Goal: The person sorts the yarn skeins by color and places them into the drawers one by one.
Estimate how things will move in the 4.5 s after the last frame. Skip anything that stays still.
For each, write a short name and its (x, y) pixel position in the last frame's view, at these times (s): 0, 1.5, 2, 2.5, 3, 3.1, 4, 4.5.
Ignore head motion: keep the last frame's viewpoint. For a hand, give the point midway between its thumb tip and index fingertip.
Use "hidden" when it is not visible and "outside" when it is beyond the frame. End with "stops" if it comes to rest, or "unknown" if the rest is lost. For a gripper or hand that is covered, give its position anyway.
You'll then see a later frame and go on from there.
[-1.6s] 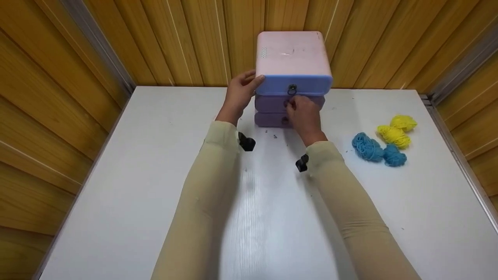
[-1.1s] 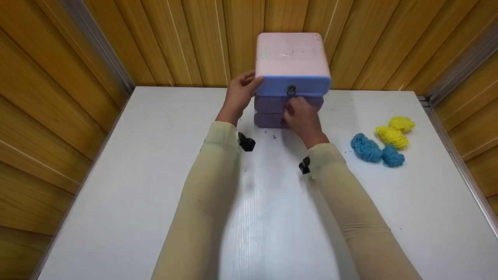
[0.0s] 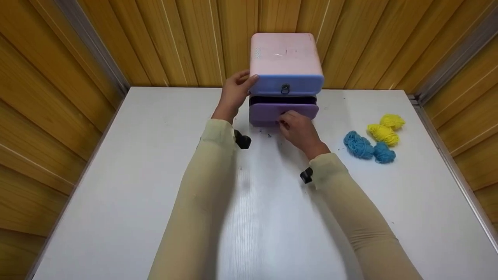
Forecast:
left hand: (258, 74) (259, 75) (258, 74) (259, 75) (257, 75) (258, 73) (272, 75) (272, 75)
right hand: (283, 124) (285, 139) (285, 140) (288, 142) (298, 145) (301, 145) (328, 147) (346, 139)

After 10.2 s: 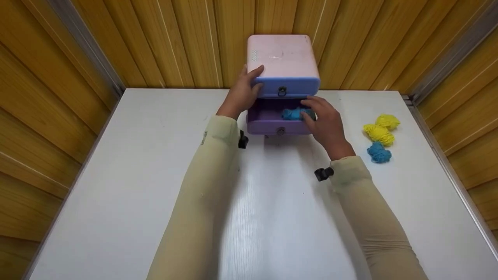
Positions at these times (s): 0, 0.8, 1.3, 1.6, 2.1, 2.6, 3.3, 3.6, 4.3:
right hand: (306, 110) (312, 111) (321, 113) (325, 115) (332, 119) (339, 124) (353, 134) (359, 137) (368, 145)

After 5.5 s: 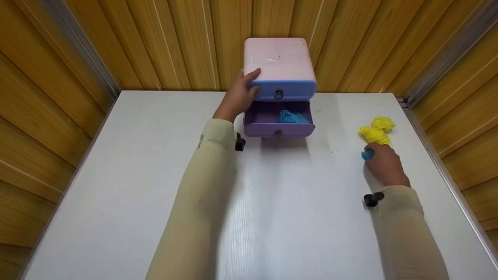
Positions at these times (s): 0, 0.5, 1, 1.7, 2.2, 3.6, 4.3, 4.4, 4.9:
smaller blue yarn skein: (370, 155) (367, 155) (362, 152) (359, 145) (354, 140) (343, 126) (334, 120) (332, 119) (321, 116)
right hand: (369, 158) (366, 159) (362, 153) (359, 147) (354, 141) (342, 129) (334, 123) (332, 122) (322, 119)

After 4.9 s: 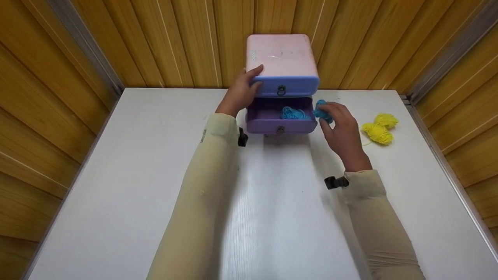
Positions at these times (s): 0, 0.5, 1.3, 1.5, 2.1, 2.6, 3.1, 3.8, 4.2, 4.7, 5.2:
smaller blue yarn skein: (324, 111) (315, 110) (302, 107) (299, 106) (292, 105) (284, 106) (281, 114) (261, 111) stops
right hand: (324, 115) (315, 114) (304, 111) (302, 111) (294, 110) (286, 110) (285, 112) (288, 122) (287, 127) (287, 133) (286, 135)

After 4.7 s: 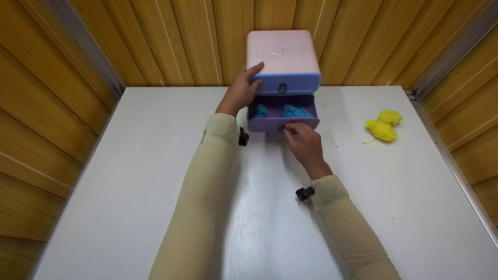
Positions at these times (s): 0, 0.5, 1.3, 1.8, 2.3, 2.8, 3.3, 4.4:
purple plastic drawer with ring pull: (283, 116) (283, 116) (284, 115) (283, 112) (283, 110) (281, 106) (281, 104) (280, 102)
right hand: (289, 131) (288, 133) (290, 129) (289, 125) (288, 121) (286, 116) (286, 112) (286, 109)

